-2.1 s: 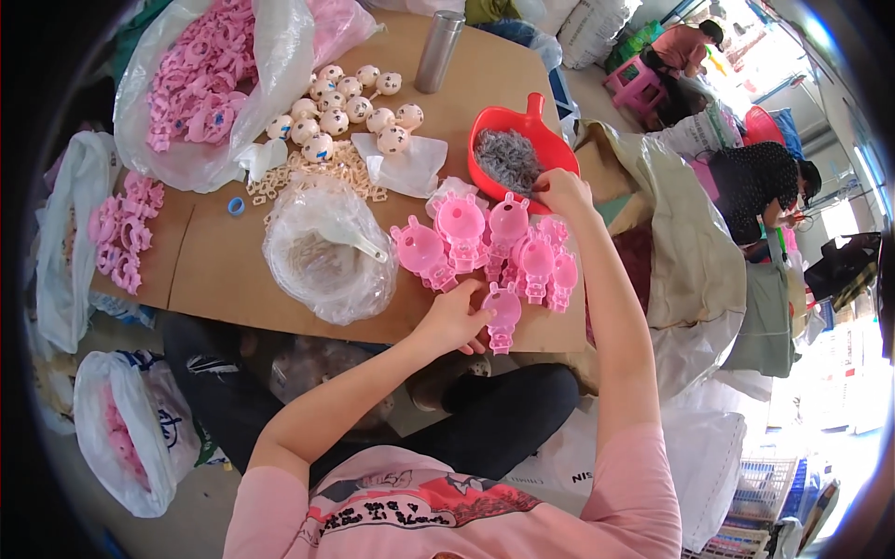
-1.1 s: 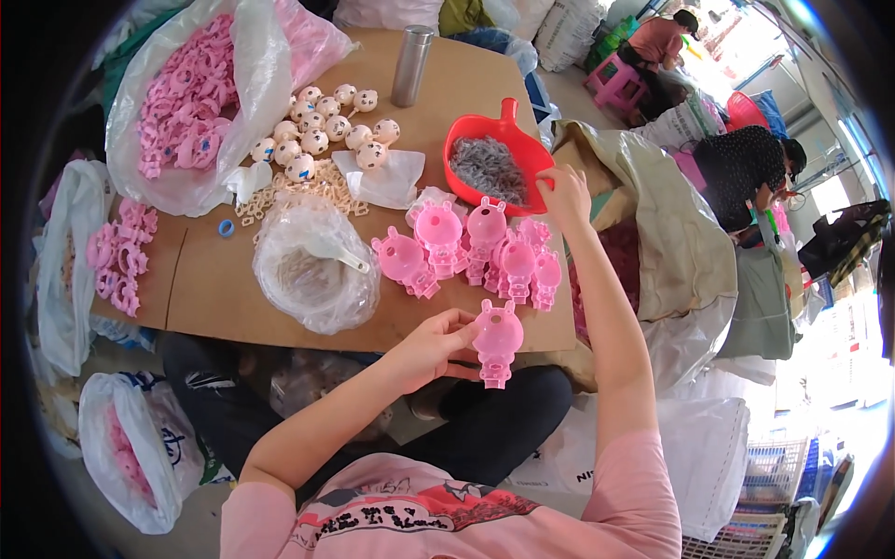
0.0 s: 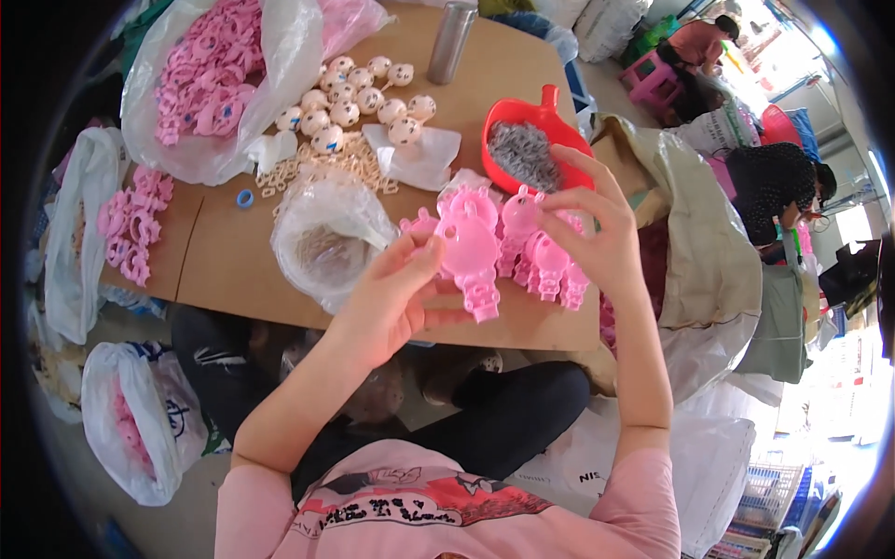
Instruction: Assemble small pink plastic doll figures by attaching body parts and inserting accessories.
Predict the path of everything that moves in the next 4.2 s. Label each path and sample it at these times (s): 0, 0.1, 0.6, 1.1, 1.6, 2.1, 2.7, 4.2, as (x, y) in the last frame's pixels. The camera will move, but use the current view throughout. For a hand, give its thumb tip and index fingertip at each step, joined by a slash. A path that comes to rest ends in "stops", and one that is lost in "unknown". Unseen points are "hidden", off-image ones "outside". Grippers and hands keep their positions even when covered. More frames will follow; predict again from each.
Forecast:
pink plastic doll shell: (470, 254) (466, 250) (478, 262) (474, 275) (541, 248) (519, 224) stops
left hand: (432, 235)/(458, 235) (431, 228)/(456, 231) (445, 239)/(462, 242) (442, 252)/(459, 257) (483, 349)/(493, 349) (461, 359)/(473, 357) (460, 368)/(468, 366) (479, 323)/(513, 317)
right hand: (540, 219)/(546, 204) (530, 258)/(534, 240) (505, 302)/(519, 293) (513, 306)/(505, 296) (537, 246)/(539, 238) (635, 225)/(636, 217) (591, 285)/(606, 276) (508, 313)/(467, 280)

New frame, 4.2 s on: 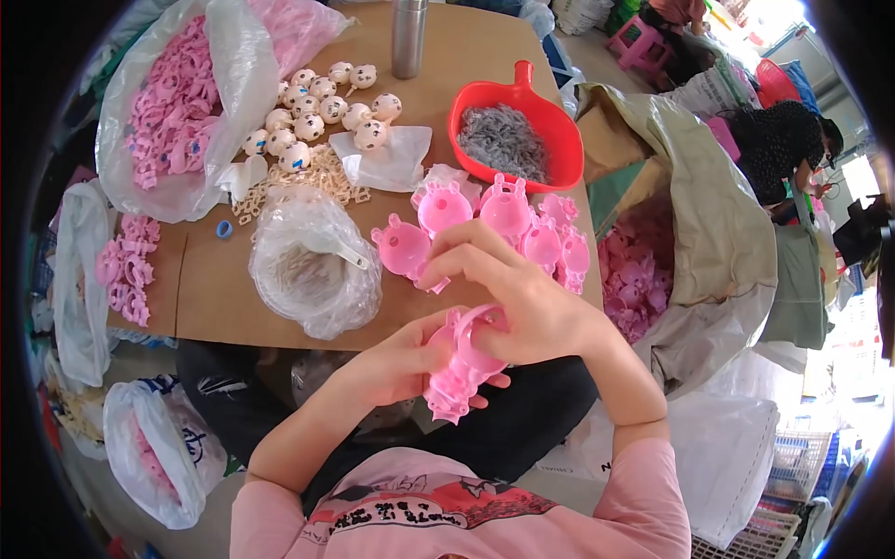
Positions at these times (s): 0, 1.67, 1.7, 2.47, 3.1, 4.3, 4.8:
pink plastic doll shell: (452, 377) (443, 349) (443, 349) (453, 324) (445, 327) stops
pink plastic doll shell: (482, 340) (506, 314) (501, 315) stops
left hand: (447, 344)/(497, 324) (439, 358)/(438, 319) (441, 359)/(439, 319) (444, 352)/(421, 292) (440, 296)/(433, 247) (474, 350)/(501, 332) (459, 390)/(473, 376)
right hand: (487, 324)/(433, 296) (512, 349)/(527, 319) (511, 347)/(527, 316) (560, 168)/(561, 156) (519, 222)/(518, 210) (493, 356)/(499, 352) (521, 334)/(524, 330)

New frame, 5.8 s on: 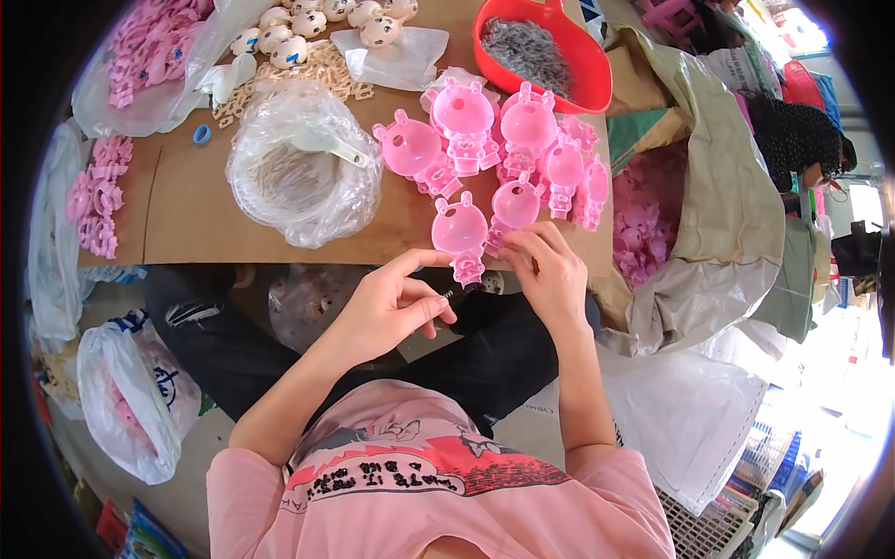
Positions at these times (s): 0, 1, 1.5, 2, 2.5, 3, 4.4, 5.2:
pink plastic doll shell: (460, 233) (454, 230) (454, 229) (454, 230) (453, 229) (460, 227) (486, 226) (465, 227)
pink plastic doll shell: (515, 210) (519, 204) (512, 215) (510, 257) (500, 268) (625, 237) (580, 184) (580, 184)
left hand: (442, 303)/(449, 265) (452, 301)/(466, 267) (448, 299)/(463, 264) (446, 312)/(468, 270) (444, 305)/(465, 256) (443, 300)/(462, 257) (450, 291)/(455, 226) (445, 274)/(459, 225)
right hand: (509, 252)/(512, 244) (500, 227)/(508, 215) (499, 220)/(506, 189) (498, 252)/(512, 229) (487, 255)/(500, 239) (653, 222)/(661, 203) (595, 200)/(601, 197) (500, 257)/(502, 246)

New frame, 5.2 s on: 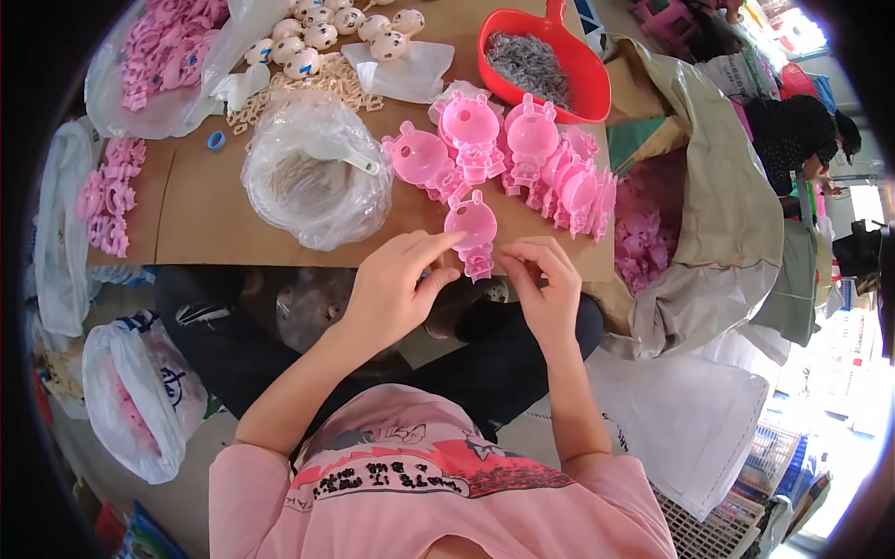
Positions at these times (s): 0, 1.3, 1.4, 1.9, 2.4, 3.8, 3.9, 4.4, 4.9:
pink plastic doll shell: (471, 231) (483, 233) (479, 232) (494, 237) (506, 241) (515, 211) (509, 207) (511, 199) (458, 169)
left hand: (452, 278)/(466, 230) (460, 257)/(458, 243) (460, 257)/(456, 245) (472, 263)/(467, 254) (481, 269)/(475, 259) (481, 168)/(520, 201) (472, 167)/(514, 196) (479, 170)/(510, 185) (417, 140)/(464, 145)
right hand: (505, 262)/(507, 252) (493, 267)/(502, 245) (496, 266)/(505, 239) (506, 269)/(510, 234) (551, 255)/(556, 227) (578, 83)/(578, 75) (563, 89)/(564, 82) (552, 82)/(555, 79) (558, 95)/(553, 82)

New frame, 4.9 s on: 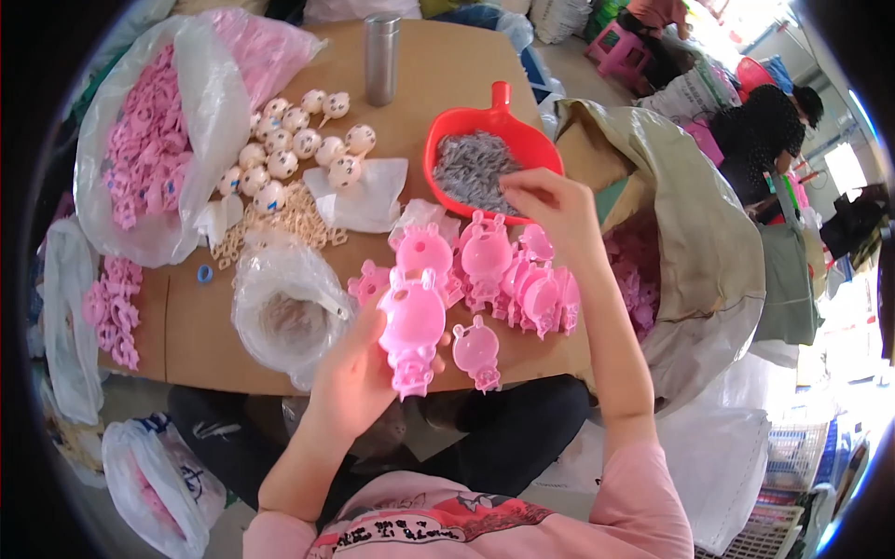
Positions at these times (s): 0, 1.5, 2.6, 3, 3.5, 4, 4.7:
pink plastic doll shell: (413, 328) (483, 341) (509, 343) (509, 343) (509, 343) (509, 343) hidden
pink plastic doll shell: (537, 243) (537, 243) (548, 230) (600, 271) (432, 341) (421, 341) (436, 344)
left hand: (374, 301)/(424, 285) (459, 415)/(476, 418) (474, 432)/(486, 414) (498, 413)/(507, 347) (449, 397)/(407, 290) (435, 395)/(397, 290) (400, 374)/(420, 297)
right hand: (515, 201)/(510, 187) (503, 385)/(501, 370) (568, 231)/(569, 223) (600, 264)/(596, 252) (542, 180)/(536, 169) (538, 179)/(536, 175) (487, 386)/(484, 374)

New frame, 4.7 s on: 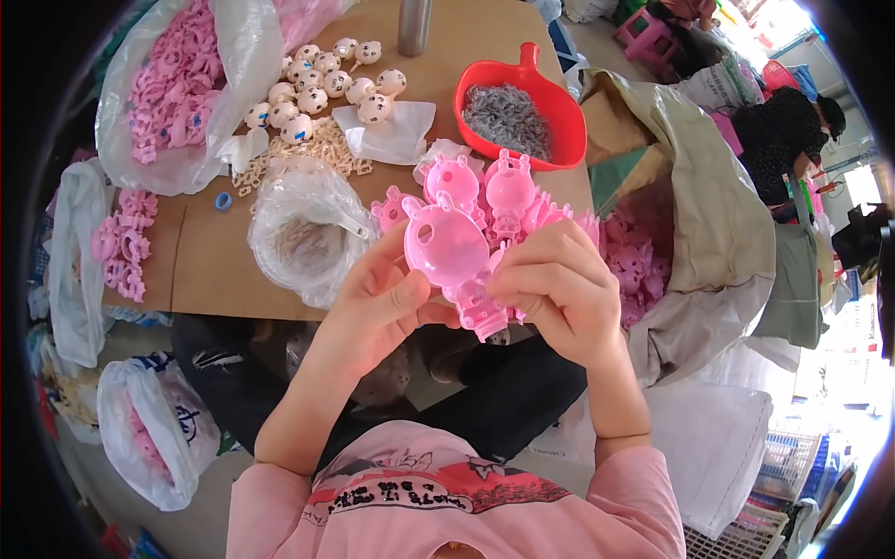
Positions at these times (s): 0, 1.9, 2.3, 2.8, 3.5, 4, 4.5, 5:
pink plastic doll shell: (452, 256) (203, 197) (183, 181) (200, 196) (242, 216) (417, 189) hidden hidden
left hand: (416, 273)/(439, 213) (166, 204)/(193, 176) (141, 195)/(180, 159) (167, 211)/(187, 174) (190, 240)/(216, 194) (200, 226)/(216, 203) (208, 225)/(221, 200) (177, 222)/(189, 206)
right hand: (500, 299)/(498, 280) (299, 239)/(293, 211) (280, 170)/(280, 151) (262, 166)/(262, 147) (238, 186)/(229, 167) (424, 164)/(413, 151) (338, 125)/(329, 106) (227, 130)/(195, 109)

